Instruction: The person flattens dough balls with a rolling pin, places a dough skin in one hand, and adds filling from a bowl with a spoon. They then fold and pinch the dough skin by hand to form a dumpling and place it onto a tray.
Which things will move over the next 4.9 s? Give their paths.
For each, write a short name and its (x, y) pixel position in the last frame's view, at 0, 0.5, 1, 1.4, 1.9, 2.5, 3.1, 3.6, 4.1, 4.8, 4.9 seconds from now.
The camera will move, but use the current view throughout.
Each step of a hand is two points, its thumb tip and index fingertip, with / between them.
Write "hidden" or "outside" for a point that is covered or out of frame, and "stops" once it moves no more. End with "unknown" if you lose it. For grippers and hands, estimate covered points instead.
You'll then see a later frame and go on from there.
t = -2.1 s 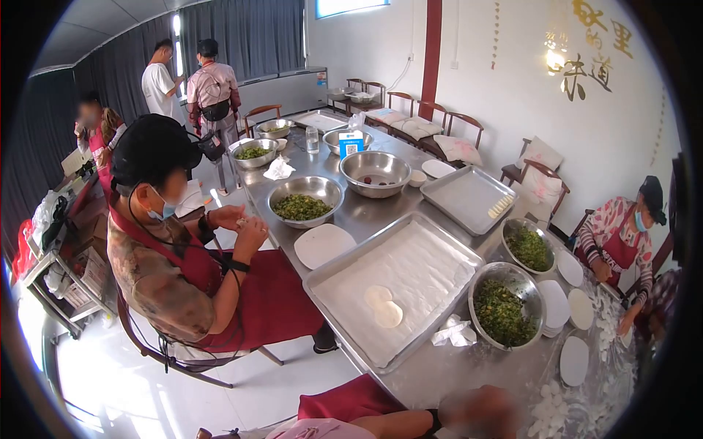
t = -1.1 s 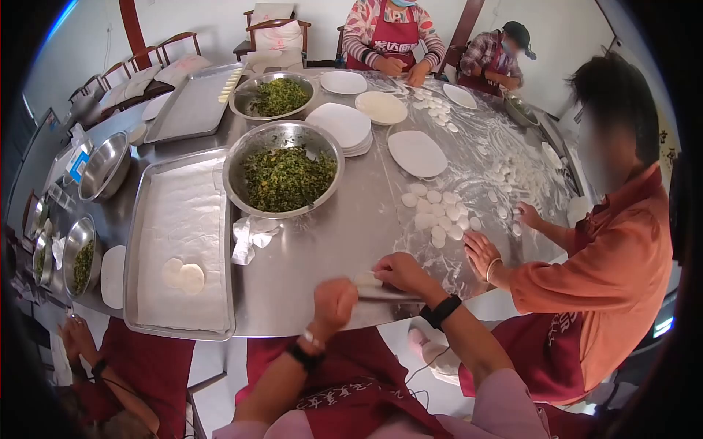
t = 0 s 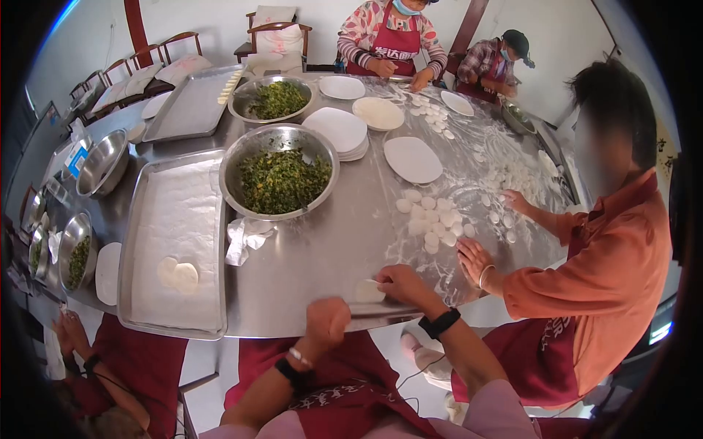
metal rolling pin: (380, 312) (373, 316) (376, 316) (368, 295) (367, 300) (377, 317) (377, 320) (376, 310) (366, 293) (365, 334) (362, 329)
round dough skin: (369, 291) (367, 293) (365, 291) (361, 285) (358, 288) (357, 292) (352, 288) (350, 289) (359, 284) (264, 281) (213, 282)
left hand: (343, 303)/(342, 314) (349, 321)/(344, 330) (343, 317)/(344, 326) (343, 265)/(345, 281) (343, 287)/(343, 299) (344, 309)/(344, 322) (348, 323)/(345, 333) (345, 309)/(344, 320) (342, 272)/(343, 284) (347, 335)/(345, 337) (346, 335)/(345, 336)
right hand: (379, 283)/(379, 282) (377, 280)/(380, 274) (369, 281)/(373, 279) (366, 275)/(365, 269) (365, 283)/(365, 281) (363, 286)/(364, 282) (362, 282)/(364, 281) (356, 281)/(359, 276) (364, 274)/(365, 271) (253, 270)/(249, 270) (228, 261)/(224, 262)

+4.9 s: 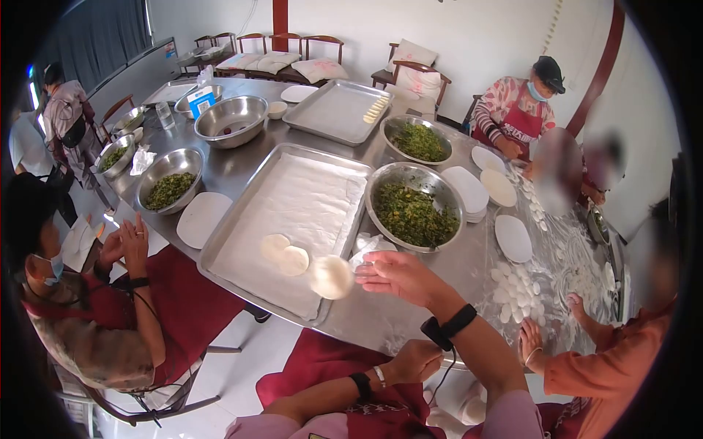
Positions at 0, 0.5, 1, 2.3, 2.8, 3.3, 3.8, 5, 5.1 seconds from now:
metal rolling pin: (453, 358) (461, 352) (470, 353) (465, 342) (467, 329) (468, 328) (467, 330) (466, 332) (463, 339)
round dough skin: (331, 277) (280, 271) (280, 271) (280, 271) (280, 271) hidden hidden hidden hidden
round dough skin: hidden hidden hidden (434, 336) (438, 324) (438, 323) (436, 327) (436, 324) (433, 321)
left hand: (438, 359)/(436, 360) (439, 354)/(431, 355) (442, 342)/(436, 349) (448, 327)/(442, 336) (456, 303)/(453, 315) (458, 303)/(453, 314) (455, 309)/(450, 319) (453, 309)/(450, 321) (448, 325)/(443, 334)
right hand: (382, 267)/(370, 265) (511, 320)/(510, 318) (484, 323)/(490, 311) (450, 325)/(451, 323) (457, 319)/(458, 316) (456, 320)/(455, 316) (455, 324)/(454, 321) (453, 318)/(453, 315) (448, 319)/(448, 316)

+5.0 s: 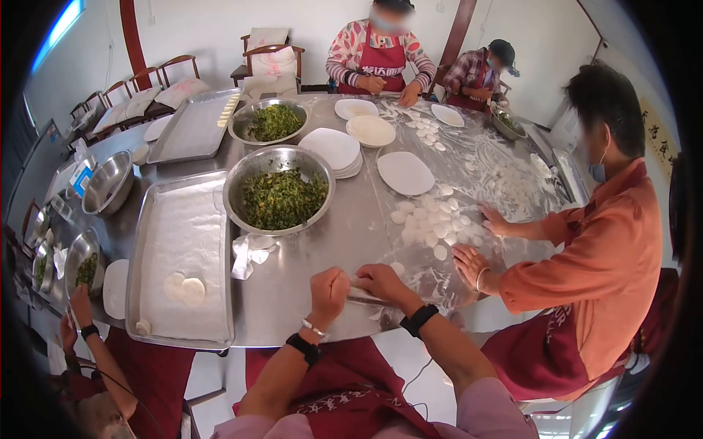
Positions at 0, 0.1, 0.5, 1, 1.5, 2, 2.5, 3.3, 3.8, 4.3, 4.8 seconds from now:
metal rolling pin: (368, 296) (368, 305) (367, 297) (370, 307) (374, 323) (373, 327) (363, 320) (364, 335) (378, 322) (377, 322) (368, 299)
round dough skin: (358, 291) (354, 289) (360, 293) (357, 295) (351, 301) (353, 300) (353, 296) (184, 298) stops
flattened dough piece: (397, 268) (397, 268) (397, 268) (397, 268) (397, 268) (397, 268) (397, 268) (397, 268) (397, 268) (371, 285) (361, 295)
left hand: (341, 279)/(345, 292) (342, 298)/(343, 308) (340, 283)/(343, 296) (343, 304)/(342, 313) (347, 325)/(345, 333) (351, 337)/(349, 342) (347, 320)/(344, 324) (350, 340)/(344, 341) (346, 329)/(343, 335) (343, 326)/(344, 334) (342, 281)/(343, 291)
right hand: (359, 283)/(359, 280) (354, 286)/(355, 283) (362, 287)/(365, 284) (359, 289)/(361, 286) (356, 291)/(357, 289) (351, 293)/(352, 289) (352, 296)/(354, 288) (242, 263)/(243, 266) (410, 262)/(415, 259) (373, 286)/(376, 281) (365, 286)/(365, 283)

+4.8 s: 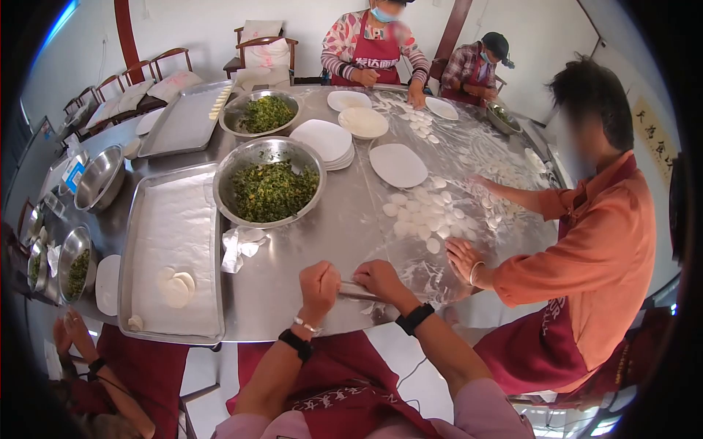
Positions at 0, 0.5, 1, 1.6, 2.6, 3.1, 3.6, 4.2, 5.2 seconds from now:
metal rolling pin: (359, 292) (362, 307) (363, 312) (366, 312) (367, 315) (369, 315) (360, 295) (360, 294) (365, 304)
left hand: (333, 274)/(334, 284) (335, 306)/(334, 316) (336, 313)/(336, 321) (337, 314)/(337, 324) (340, 318)/(338, 326) (340, 324)/(338, 333) (333, 277)/(334, 289) (334, 279)/(335, 290) (335, 301)/(335, 312)

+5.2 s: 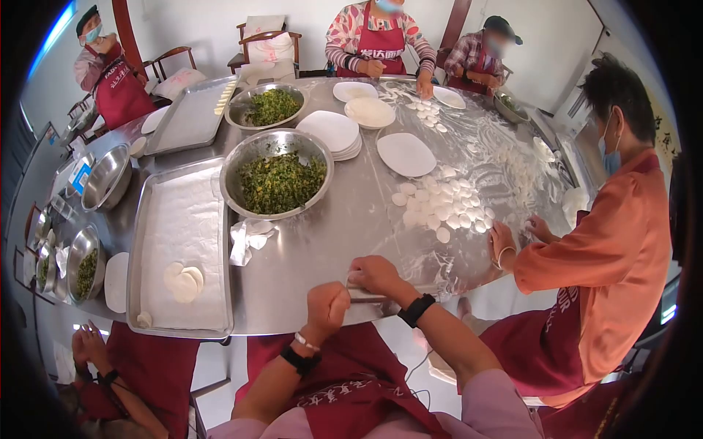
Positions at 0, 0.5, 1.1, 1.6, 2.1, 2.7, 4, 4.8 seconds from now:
metal rolling pin: (373, 295) (368, 281) (368, 285) (375, 314) (368, 311) (363, 319) (385, 304) (371, 308)
flattened dough piece: (357, 283) (360, 277) (360, 278) (353, 284) (351, 289) (176, 273) (173, 279) (173, 279)
flattened dough piece: hidden hidden hidden hidden hidden hidden (387, 251) (362, 287)
left hand: (343, 293)/(343, 304) (342, 266)/(343, 278) (341, 280)/(343, 290) (350, 318)/(348, 328) (350, 319)/(347, 323) (353, 333)/(346, 335) (349, 311)/(345, 319) (346, 307)/(344, 317)
right hand: (354, 276)/(356, 270) (362, 270)/(362, 266) (363, 274)/(364, 269) (356, 275)/(358, 272) (354, 281)/(355, 274) (205, 254)/(205, 259) (390, 262)/(384, 243) (364, 284)/(364, 277)

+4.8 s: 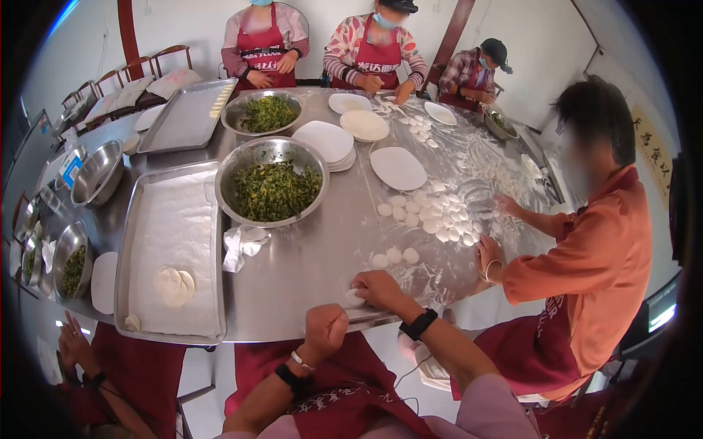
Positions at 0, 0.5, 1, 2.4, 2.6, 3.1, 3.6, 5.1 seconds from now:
metal rolling pin: (367, 316) (366, 294) (363, 290) (371, 320) (364, 293) (364, 300) (367, 308) (369, 316)
left hand: (342, 315)/(341, 325) (337, 280)/(338, 292) (338, 273)/(339, 284) (344, 324)/(341, 331) (337, 278)/(338, 289) (338, 292)/(338, 301) (342, 310)/(341, 318) (345, 323)/(342, 330)

